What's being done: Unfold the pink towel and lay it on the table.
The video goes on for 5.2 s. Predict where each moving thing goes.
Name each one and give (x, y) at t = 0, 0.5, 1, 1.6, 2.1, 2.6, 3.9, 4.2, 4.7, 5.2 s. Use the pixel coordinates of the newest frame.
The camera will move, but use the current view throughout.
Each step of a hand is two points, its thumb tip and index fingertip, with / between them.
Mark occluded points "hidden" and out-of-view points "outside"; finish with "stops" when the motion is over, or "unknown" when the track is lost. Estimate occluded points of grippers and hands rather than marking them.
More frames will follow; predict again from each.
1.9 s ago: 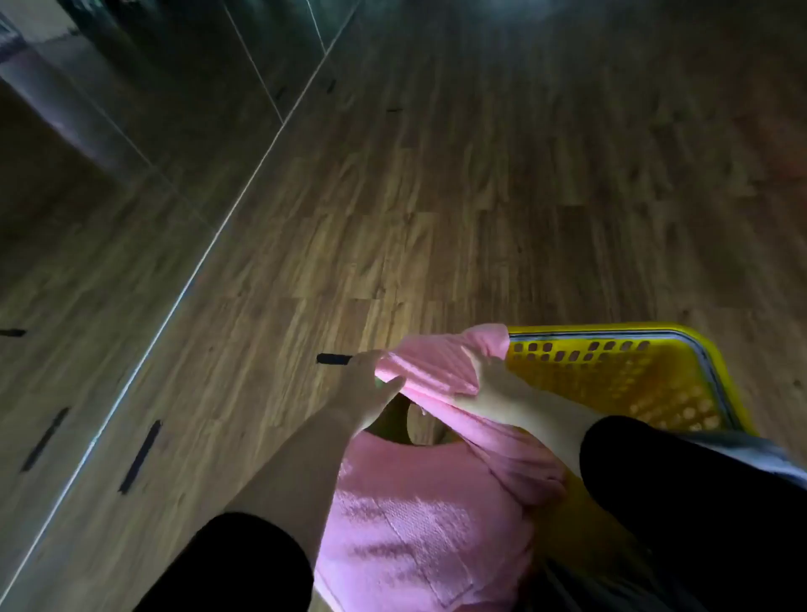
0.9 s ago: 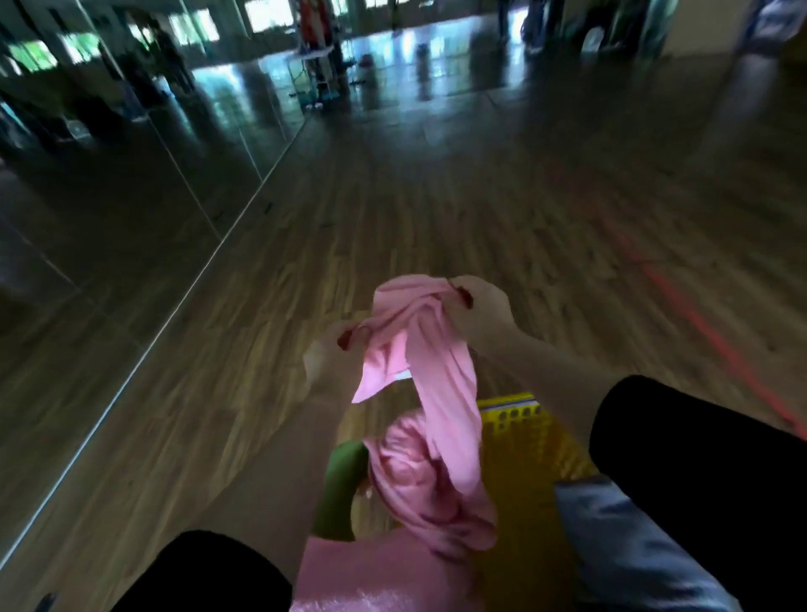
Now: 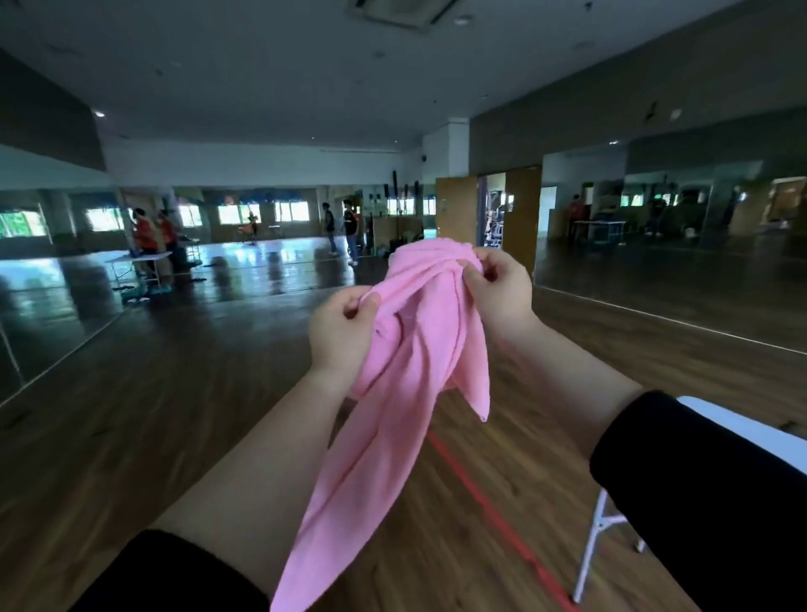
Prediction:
pink towel: (397, 397) (549, 331) (528, 304) (480, 293) (463, 293) (456, 296) (463, 295) (455, 296) (471, 294) (468, 288)
left hand: (370, 297)/(374, 294) (493, 257)/(495, 253) (481, 247)/(482, 246) (468, 244)/(473, 243) (445, 243)/(448, 241) (437, 250)/(441, 250) (449, 256)/(452, 255) (443, 251)/(447, 249) (443, 251)/(445, 248) (450, 249)/(452, 253)
right hand: (470, 267)/(465, 264) (577, 257)/(572, 253) (529, 266)/(534, 263) (482, 256)/(479, 254) (463, 250)/(462, 254) (459, 249)/(453, 251) (455, 250)/(451, 251) (458, 260)/(453, 276) (455, 248)/(453, 253) (462, 240)/(460, 245)

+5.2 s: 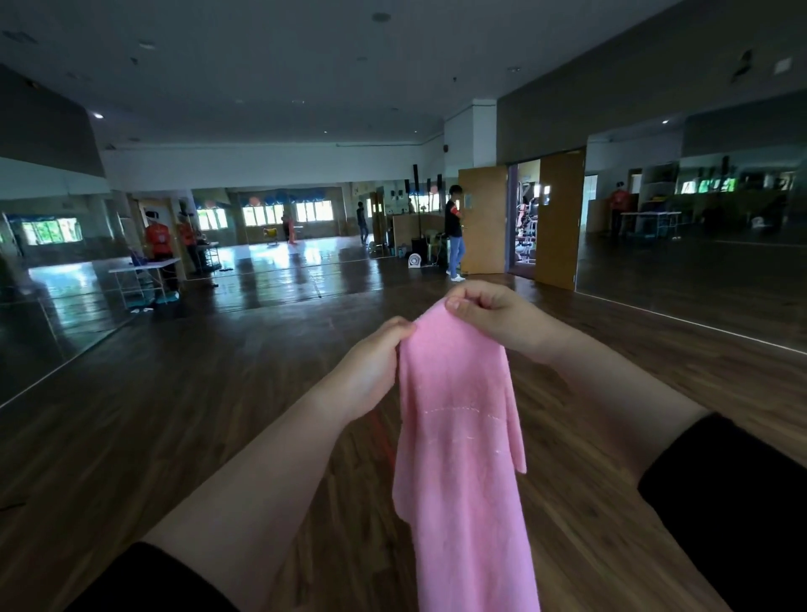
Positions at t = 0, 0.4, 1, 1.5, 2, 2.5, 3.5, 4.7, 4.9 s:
pink towel: (464, 454) (455, 446) (443, 434) (476, 418) (558, 401) (641, 367) outside hidden hidden
left hand: (416, 327)/(420, 339) (424, 327)/(420, 335) (399, 268)/(392, 276) (435, 254)/(421, 265) (471, 301)/(460, 314) (558, 231)/(558, 229) outside unknown
right hand: (450, 303)/(443, 313) (466, 302)/(465, 306) (544, 293)/(538, 301) (582, 258)/(569, 255) (683, 232)/(664, 223) (802, 201)/(789, 202) outside unknown

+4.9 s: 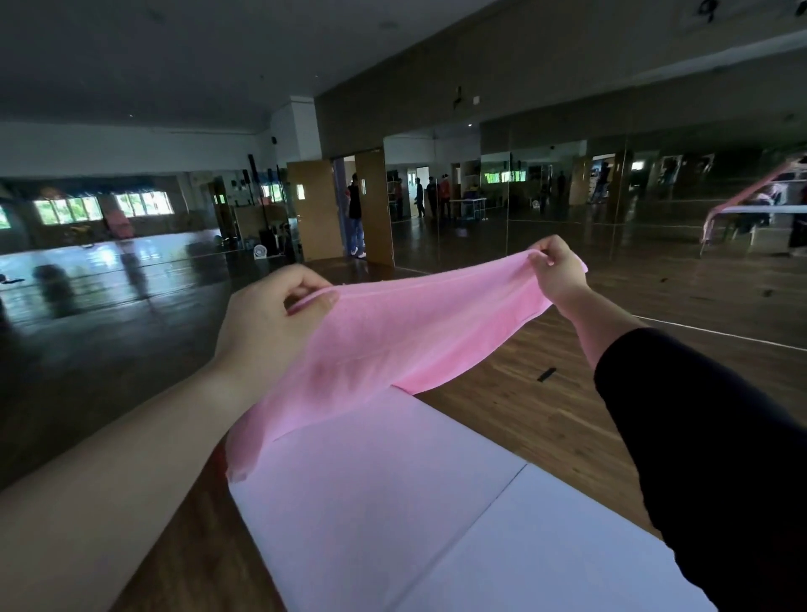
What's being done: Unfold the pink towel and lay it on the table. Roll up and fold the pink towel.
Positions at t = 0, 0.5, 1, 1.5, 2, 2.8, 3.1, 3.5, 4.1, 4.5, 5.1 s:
pink towel: (385, 341) (524, 430) (704, 606) outside outside outside outside outside outside outside outside
left hand: (334, 294)/(336, 291) (509, 423)/(523, 420) outside outside outside outside outside outside outside outside outside
right hand: (537, 250)/(532, 254) (693, 292)/(677, 294) outside/(798, 405) outside outside outside outside outside outside outside outside

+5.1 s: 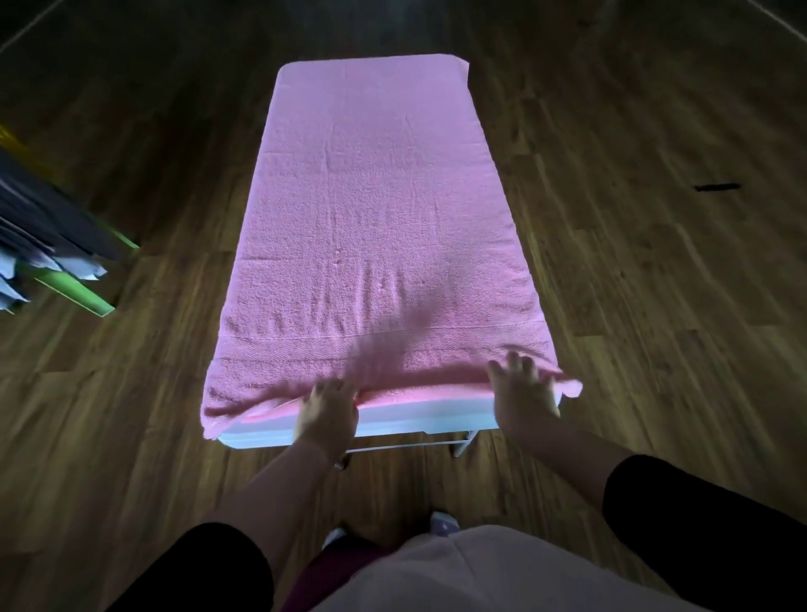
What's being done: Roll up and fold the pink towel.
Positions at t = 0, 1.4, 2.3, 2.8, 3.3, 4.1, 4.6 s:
pink towel: (376, 242) (342, 248) (372, 240) (384, 235) (390, 232) (365, 236) (350, 235)
left hand: (350, 405)/(353, 381) (234, 405)/(235, 380) (381, 401)/(406, 368) (383, 382)/(381, 374) (386, 386)/(383, 368) (278, 423)/(278, 400) (215, 394)/(224, 384)
right hand: (507, 391)/(495, 363) (403, 403)/(405, 391) (496, 405)/(482, 391) (564, 376)/(553, 371) (561, 360)/(560, 361) (430, 405)/(413, 377) (420, 412)/(418, 373)

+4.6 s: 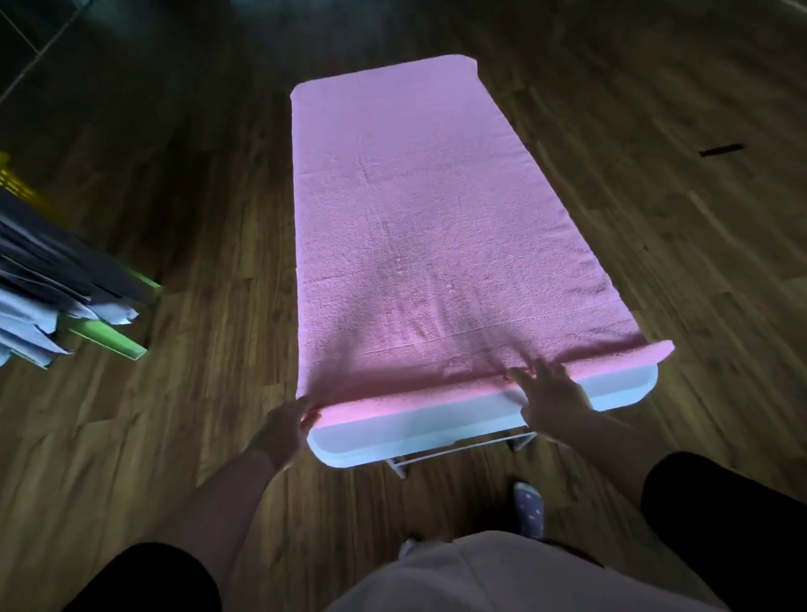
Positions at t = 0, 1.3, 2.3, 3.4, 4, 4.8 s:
pink towel: (426, 240) (422, 249) (440, 225) (437, 204) (427, 197) (426, 200)
left hand: (315, 417)/(319, 406) (275, 415)/(276, 412) (360, 407)/(358, 388) (359, 366)/(358, 346) (364, 338)/(362, 330) (377, 338)/(365, 333)
right hand: (526, 406)/(511, 368) (524, 400)/(510, 370) (598, 341)/(600, 331) (576, 314)/(573, 307) (553, 301)/(557, 300) (558, 291)/(558, 294)

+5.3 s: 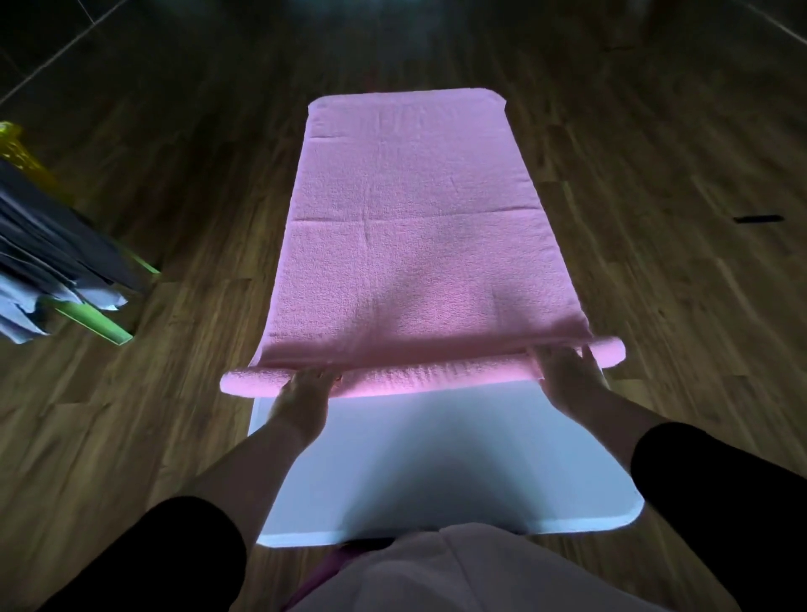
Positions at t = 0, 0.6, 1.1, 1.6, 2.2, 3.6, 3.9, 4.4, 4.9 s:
pink towel: (416, 252) (415, 251) (419, 250) (418, 270) (419, 279) (422, 275) (422, 286) (425, 295) (427, 302)
left hand: (310, 398)/(335, 372) (343, 393)/(342, 369) (340, 364)/(341, 353) (352, 380)/(346, 371) (348, 382)/(345, 367) (369, 366)/(356, 349) (363, 385)/(358, 369) (358, 395)/(356, 362) (362, 396)/(354, 357)
right hand: (547, 372)/(535, 351) (537, 381)/(533, 358) (540, 353)/(538, 344) (535, 380)/(532, 363) (533, 376)/(528, 357) (514, 365)/(520, 343) (519, 375)/(522, 365) (527, 384)/(522, 364) (517, 398)/(519, 364)

